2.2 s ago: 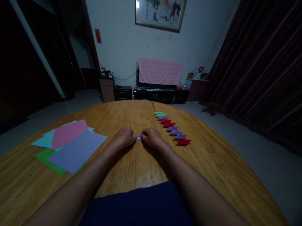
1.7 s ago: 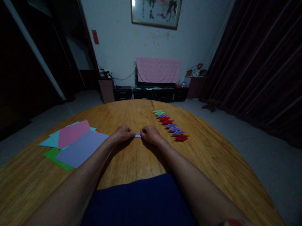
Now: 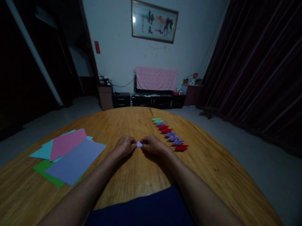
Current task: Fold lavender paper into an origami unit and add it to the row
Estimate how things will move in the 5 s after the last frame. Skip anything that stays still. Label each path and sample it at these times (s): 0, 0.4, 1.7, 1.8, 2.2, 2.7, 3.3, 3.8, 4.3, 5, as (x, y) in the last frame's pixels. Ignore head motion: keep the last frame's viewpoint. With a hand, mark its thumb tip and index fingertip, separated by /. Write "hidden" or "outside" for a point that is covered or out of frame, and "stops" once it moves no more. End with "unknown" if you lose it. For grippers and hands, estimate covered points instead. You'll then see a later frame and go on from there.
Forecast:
folded lavender origami piece: (139, 144) (139, 144) (138, 139) (138, 138) (137, 139) (135, 143) (135, 140) (137, 138) stops
left hand: (136, 145)/(137, 146) (137, 146)/(135, 148) (139, 140)/(135, 142) (139, 140)/(135, 141) (138, 139)/(135, 142) (137, 139)/(134, 142) (137, 138)/(134, 140) (138, 141)/(139, 139) (138, 139)/(136, 138) (136, 134)/(134, 136)
right hand: (144, 147)/(140, 147) (142, 147)/(140, 144) (137, 138)/(138, 137) (137, 138)/(138, 137) (137, 139)/(136, 140) (136, 141)/(137, 141) (137, 142)/(138, 138) (139, 141)/(139, 137) (136, 140)/(138, 135) (136, 140)/(136, 134)

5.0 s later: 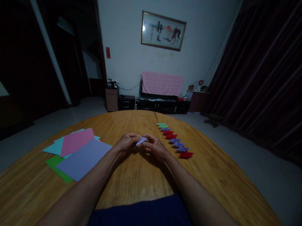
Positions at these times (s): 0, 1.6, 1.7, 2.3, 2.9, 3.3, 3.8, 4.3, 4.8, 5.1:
folded lavender origami piece: (142, 141) (146, 140) (146, 140) (142, 146) (139, 146) (138, 146) (138, 146) (141, 146) stops
left hand: (142, 138)/(140, 139) (143, 144)/(146, 144) (142, 144)/(146, 145) (139, 149)/(144, 146) (136, 148)/(141, 145) (136, 147)/(141, 146) (136, 145)/(140, 145) (137, 147)/(142, 145) (140, 148)/(141, 150) (140, 147)/(141, 149)
right hand: (142, 144)/(142, 137) (144, 145)/(146, 140) (143, 145)/(145, 140) (141, 149)/(143, 143) (139, 149)/(143, 142) (140, 145)/(136, 146) (140, 145)/(137, 146) (139, 148)/(139, 144) (138, 151)/(136, 149) (138, 150)/(139, 147)

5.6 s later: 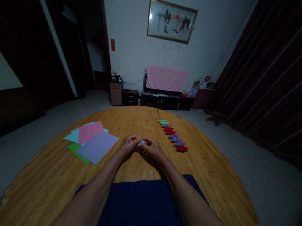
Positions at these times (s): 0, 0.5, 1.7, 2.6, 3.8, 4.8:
left hand: (142, 140)/(141, 143) (143, 141)/(141, 142) (143, 141)/(143, 141) (141, 136)/(139, 138) (144, 139)/(141, 137) (141, 137)/(139, 135)
right hand: (140, 145)/(140, 142) (141, 143)/(142, 139) (144, 140)/(143, 141) (147, 142)/(145, 139) (143, 140)/(144, 136) (143, 140)/(142, 145)

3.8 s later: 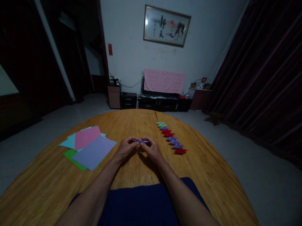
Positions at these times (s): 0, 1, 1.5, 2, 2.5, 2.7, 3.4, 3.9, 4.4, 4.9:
folded lavender origami piece: (142, 142) (139, 142) (140, 144) (142, 137) (143, 143) (142, 142) (142, 145) (142, 146) (140, 149) (140, 147)
left hand: (141, 143)/(138, 141) (139, 141)/(137, 138) (140, 142)/(138, 139) (144, 142)/(143, 141) (142, 145)/(143, 145) (143, 144)/(143, 145) (141, 146)/(140, 149) stops
right hand: (140, 144)/(141, 140) (140, 144)/(140, 148) (141, 144)/(141, 147) (143, 140)/(142, 140) (142, 145)/(142, 141) (142, 145)/(142, 141) (141, 147)/(140, 147) (140, 147)/(140, 150) stops

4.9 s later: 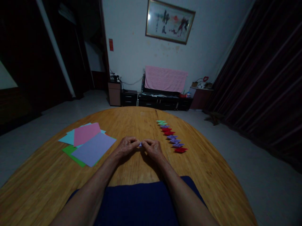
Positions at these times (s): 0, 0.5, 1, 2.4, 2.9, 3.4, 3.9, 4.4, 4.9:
left hand: (140, 143)/(138, 147) (140, 143)/(138, 147) (140, 143)/(137, 145) (136, 137)/(136, 139) (134, 142)/(137, 143) (135, 145)/(137, 147) stops
right hand: (143, 143)/(142, 148) (142, 143)/(140, 146) (143, 142)/(141, 144) (146, 139)/(145, 139) (146, 142)/(142, 141) (146, 145)/(143, 145) stops

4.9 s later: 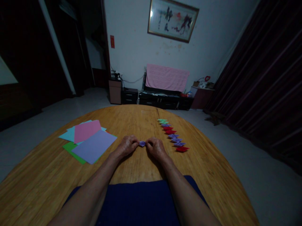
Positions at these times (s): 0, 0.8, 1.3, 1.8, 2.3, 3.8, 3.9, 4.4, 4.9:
right hand: (148, 143)/(145, 145) (149, 144)/(145, 142) (150, 145)/(146, 140) (148, 144)/(145, 144) (149, 143)/(146, 144) (147, 139)/(145, 138) stops

